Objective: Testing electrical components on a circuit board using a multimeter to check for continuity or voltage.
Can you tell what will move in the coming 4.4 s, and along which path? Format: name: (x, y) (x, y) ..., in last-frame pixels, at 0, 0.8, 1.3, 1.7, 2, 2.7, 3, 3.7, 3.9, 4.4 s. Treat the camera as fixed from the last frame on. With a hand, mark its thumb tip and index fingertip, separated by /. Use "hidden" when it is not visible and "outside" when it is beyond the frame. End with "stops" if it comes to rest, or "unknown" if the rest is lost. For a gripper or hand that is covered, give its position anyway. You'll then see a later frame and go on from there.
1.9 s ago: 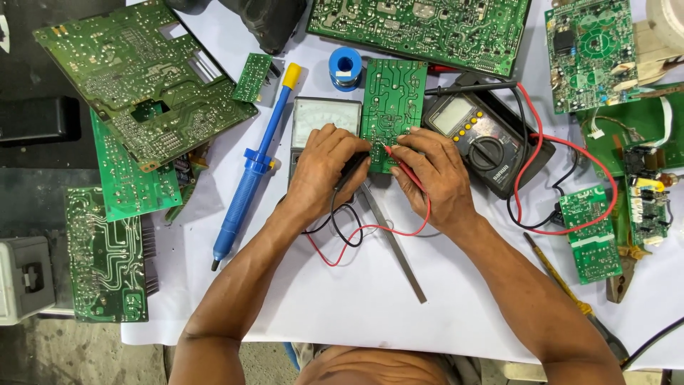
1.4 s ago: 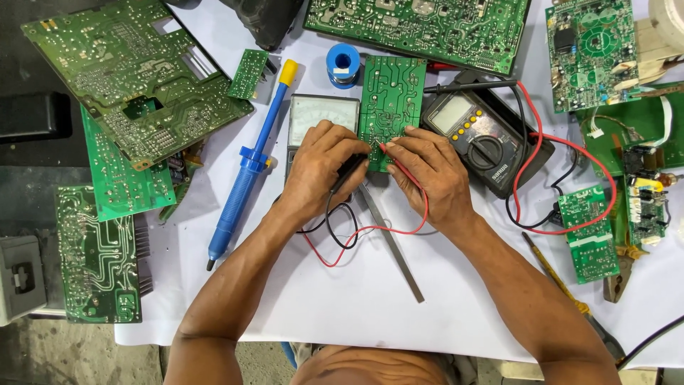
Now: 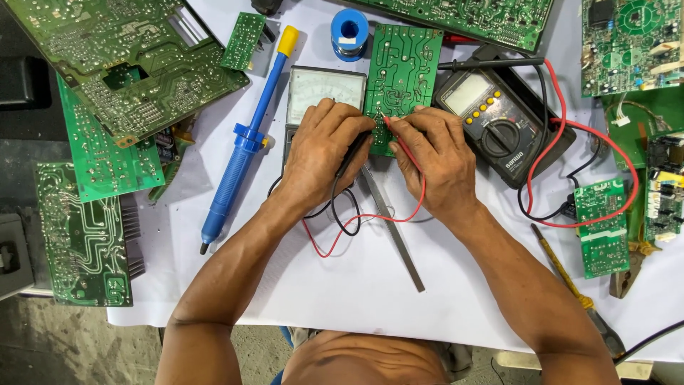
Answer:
red multimeter probe: (405, 147) (408, 154) (402, 149) (409, 157) (414, 163) (413, 156) (416, 155) (431, 165) stops
left hand: (370, 136)/(376, 127) (372, 142)/(375, 137) (371, 141)/(375, 136) (371, 145)/(375, 142) (373, 149)/(376, 144) (372, 144)/(377, 140) (375, 147)/(381, 141) (381, 148)/(390, 140) (381, 150)/(389, 143) (379, 144)/(389, 138)
right hand: (392, 139)/(393, 120) (396, 147)/(394, 131) (392, 141)/(390, 124) (395, 149)/(393, 135) (399, 153)/(398, 143) (399, 148)/(397, 136) (405, 146)/(401, 131) (410, 146)/(406, 139) stops

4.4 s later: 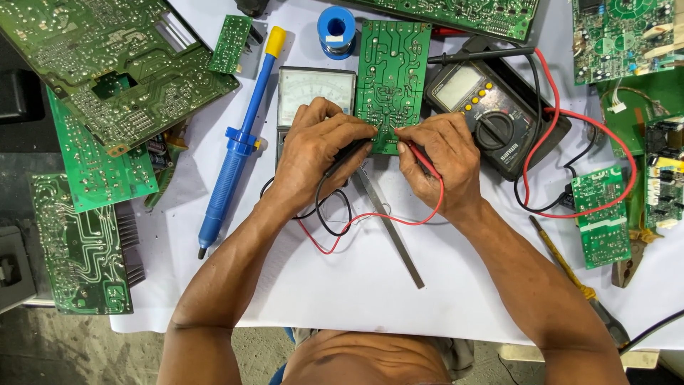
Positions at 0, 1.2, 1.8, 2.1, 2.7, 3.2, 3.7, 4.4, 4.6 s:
left hand: (369, 142)/(378, 136) (368, 136)/(379, 127) (367, 141)/(378, 131) (364, 136)/(372, 125) (364, 140)/(374, 128) (366, 140)/(374, 128) (362, 135)/(371, 124) (368, 140)/(378, 128) (367, 140)/(379, 130)

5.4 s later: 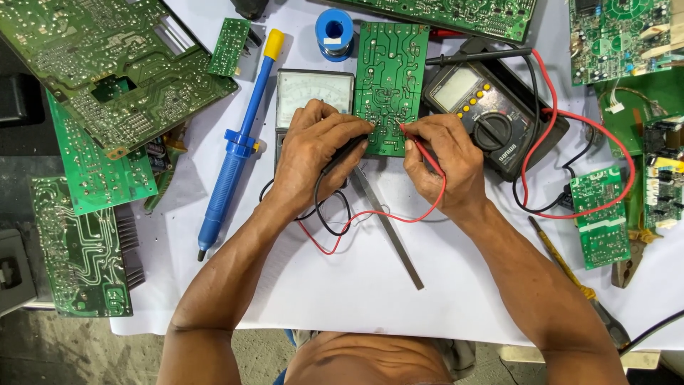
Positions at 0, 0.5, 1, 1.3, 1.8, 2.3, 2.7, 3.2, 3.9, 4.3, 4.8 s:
left hand: (365, 141)/(375, 131) (367, 142)/(377, 132) (365, 146)/(375, 136) (366, 147)/(376, 137) (365, 147)/(376, 140) (365, 147)/(376, 140) (365, 144)/(376, 138) (366, 144)/(377, 134) (366, 143)/(378, 133) (369, 147)/(380, 139) (373, 149)/(385, 141)

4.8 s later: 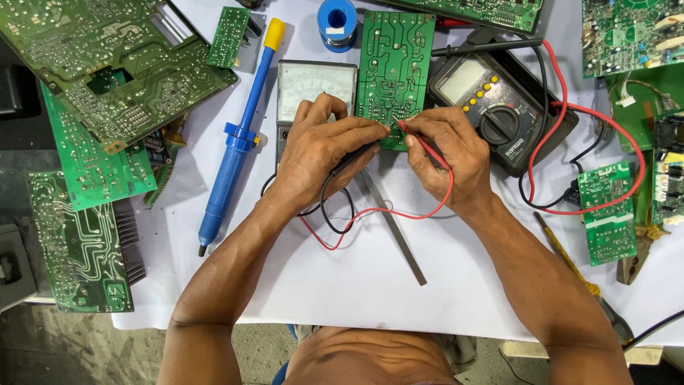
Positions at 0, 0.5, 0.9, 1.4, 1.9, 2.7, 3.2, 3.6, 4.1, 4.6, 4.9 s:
red multimeter probe: (425, 147) (426, 146) (424, 145) (424, 142) (429, 143) (430, 142) (430, 143) (433, 141) (436, 139) stops
black multimeter probe: (352, 156) (351, 155) (348, 153) (348, 152) (348, 148) (360, 142) (361, 142) (361, 143) (360, 146) (364, 144) (367, 132)
left hand: (376, 143)/(389, 135) (374, 140)/(388, 132) (373, 138)/(385, 129) (370, 135)/(384, 125) (371, 132)/(382, 119) (384, 133)/(395, 116) (385, 129)/(396, 115) (383, 131)/(396, 116) (380, 133)/(396, 117) (381, 132)/(397, 116) (388, 126)/(397, 107)
right hand: (410, 134)/(408, 125) (409, 132)/(406, 123) (408, 132)/(406, 122) (408, 129)/(405, 118) (412, 129)/(412, 119) (415, 127)/(415, 119) (416, 128)/(415, 120) (421, 126)/(420, 118) (422, 124)/(422, 116) stops

